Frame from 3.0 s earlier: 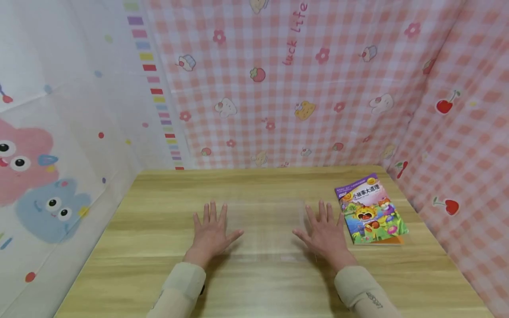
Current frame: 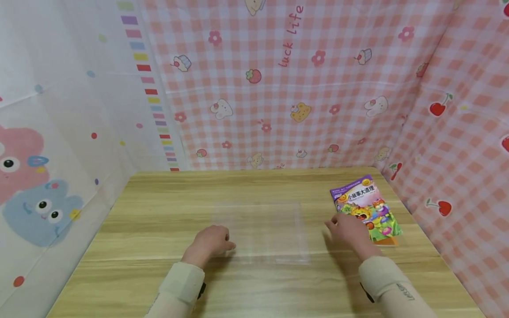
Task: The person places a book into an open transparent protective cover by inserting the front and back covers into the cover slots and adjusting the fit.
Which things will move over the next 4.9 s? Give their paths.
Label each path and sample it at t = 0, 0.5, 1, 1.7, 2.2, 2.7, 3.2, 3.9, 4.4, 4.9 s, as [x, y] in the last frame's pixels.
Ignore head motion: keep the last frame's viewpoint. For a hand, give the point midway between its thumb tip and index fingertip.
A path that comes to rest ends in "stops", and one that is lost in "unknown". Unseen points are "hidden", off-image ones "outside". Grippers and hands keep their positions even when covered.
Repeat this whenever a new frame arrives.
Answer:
colorful children's storybook: [366, 208] [366, 208] [366, 208] [363, 212] stops
right hand: [324, 222] [337, 211] [354, 205] [373, 210] [373, 219] [370, 222] [370, 223] [369, 226] [378, 222] [378, 212]

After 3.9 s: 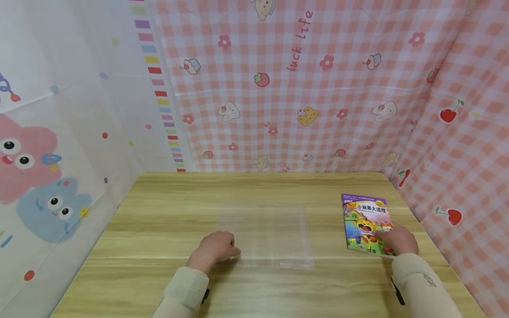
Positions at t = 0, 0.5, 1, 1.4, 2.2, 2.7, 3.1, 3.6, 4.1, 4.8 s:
colorful children's storybook: [368, 223] [368, 224] [368, 221] [367, 214] [361, 211] [350, 211] [328, 212] [304, 220] [289, 227] [284, 229]
right hand: [376, 232] [385, 228] [385, 218] [383, 213] [378, 209] [363, 208] [342, 209] [319, 214] [304, 220] [298, 221]

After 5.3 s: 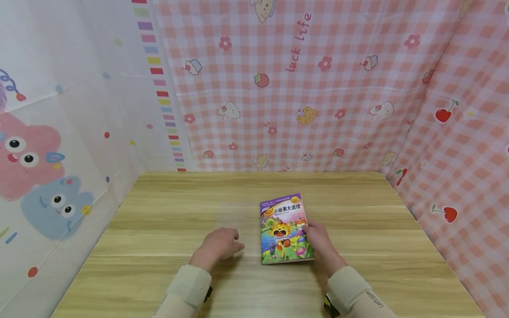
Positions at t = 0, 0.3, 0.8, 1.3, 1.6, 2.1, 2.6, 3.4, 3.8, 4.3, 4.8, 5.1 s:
left hand: [240, 239] [240, 239] [240, 239] [240, 239] [240, 239] [240, 239] [240, 239] [242, 228] [242, 226] [242, 226] [241, 224] [242, 221]
right hand: [301, 221] [303, 218] [298, 219] [298, 218] [299, 216] [300, 209] [292, 207] [280, 206] [272, 208] [263, 212] [257, 220] [254, 223]

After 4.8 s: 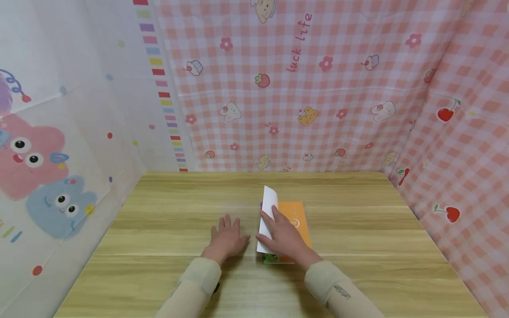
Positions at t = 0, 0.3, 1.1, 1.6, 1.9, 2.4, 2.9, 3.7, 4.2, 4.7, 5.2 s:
transparent plastic book cover: [252, 231] [250, 231] [249, 231] [245, 231] [245, 230] [245, 229] stops
right hand: [258, 220] [255, 223] [255, 224] [252, 228] stops

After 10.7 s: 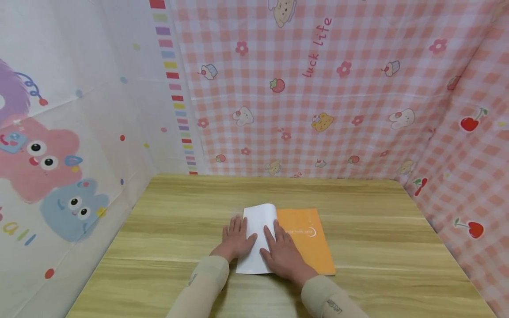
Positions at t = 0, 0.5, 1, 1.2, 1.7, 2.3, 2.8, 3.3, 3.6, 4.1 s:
right hand: [262, 234] [266, 234] [263, 238] [262, 238] [261, 238] [258, 238] [263, 241] [258, 242] [263, 242] [264, 245]

